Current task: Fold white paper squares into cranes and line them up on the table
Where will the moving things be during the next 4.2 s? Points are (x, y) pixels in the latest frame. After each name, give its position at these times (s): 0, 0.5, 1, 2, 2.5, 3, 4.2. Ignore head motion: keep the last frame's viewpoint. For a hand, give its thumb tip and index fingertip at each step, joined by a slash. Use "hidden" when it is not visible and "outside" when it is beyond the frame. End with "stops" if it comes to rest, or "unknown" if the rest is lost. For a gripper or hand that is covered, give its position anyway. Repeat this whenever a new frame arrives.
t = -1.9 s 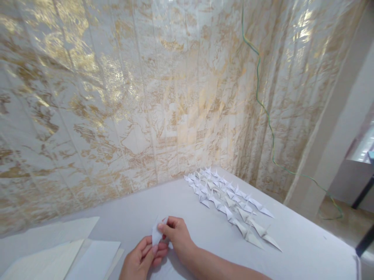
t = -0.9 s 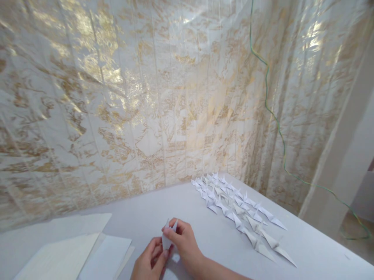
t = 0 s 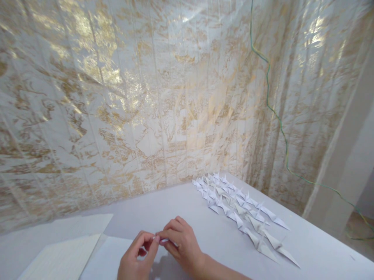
left hand: (161, 235)/(156, 249) (159, 235)/(161, 241) (162, 233)/(161, 242) (160, 242)/(159, 250) (163, 239)/(162, 252) (157, 231)/(153, 247) (162, 237)/(153, 252)
right hand: (158, 241)/(154, 241) (161, 238)/(156, 237) (162, 238)/(157, 239) (163, 233)/(166, 241) (162, 232)/(167, 239) (167, 228)/(163, 223) (168, 222)/(167, 223)

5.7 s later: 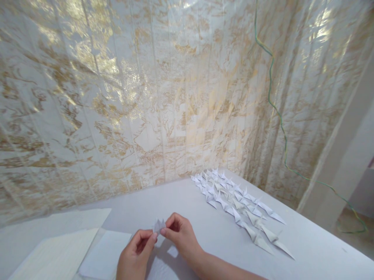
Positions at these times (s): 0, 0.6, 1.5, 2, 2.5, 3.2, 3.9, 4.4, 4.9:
white paper crane: (159, 229) (158, 229) (159, 231) (162, 236) (161, 239) (155, 236) (154, 244) (155, 240) (158, 240)
left hand: (159, 232)/(155, 240) (159, 232)/(158, 239) (156, 234)/(153, 232) (162, 234)/(159, 234) (167, 240)/(167, 241) (163, 239)/(161, 247) (162, 248)/(159, 251) (169, 242)/(165, 251) (167, 238)/(165, 255)
right hand: (157, 231)/(167, 230) (156, 236)/(166, 234) (156, 242)/(162, 227) (160, 227)/(168, 239) (163, 223)/(169, 240) (161, 226)/(165, 235) (153, 261)/(149, 249) (156, 242)/(156, 246) (160, 229)/(158, 239)

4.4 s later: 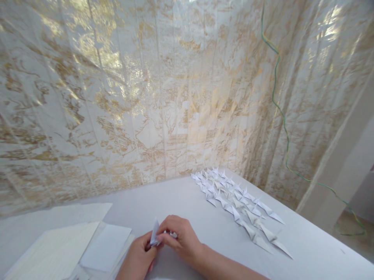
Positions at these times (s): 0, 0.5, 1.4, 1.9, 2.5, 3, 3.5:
white paper crane: (155, 235) (158, 235) (157, 231) (160, 233) (214, 198) (219, 207) (217, 208)
left hand: (169, 238)/(164, 247) (167, 233)/(164, 250) (162, 230)/(165, 241) (167, 237)/(165, 245) (166, 236)/(165, 237) (165, 237)/(166, 238) (154, 254)/(159, 254)
right hand: (156, 237)/(156, 241) (160, 224)/(158, 235) (164, 227)/(152, 236) (162, 232)/(158, 236) (214, 200)/(212, 204) (221, 205)/(215, 207) (171, 242)/(157, 231)

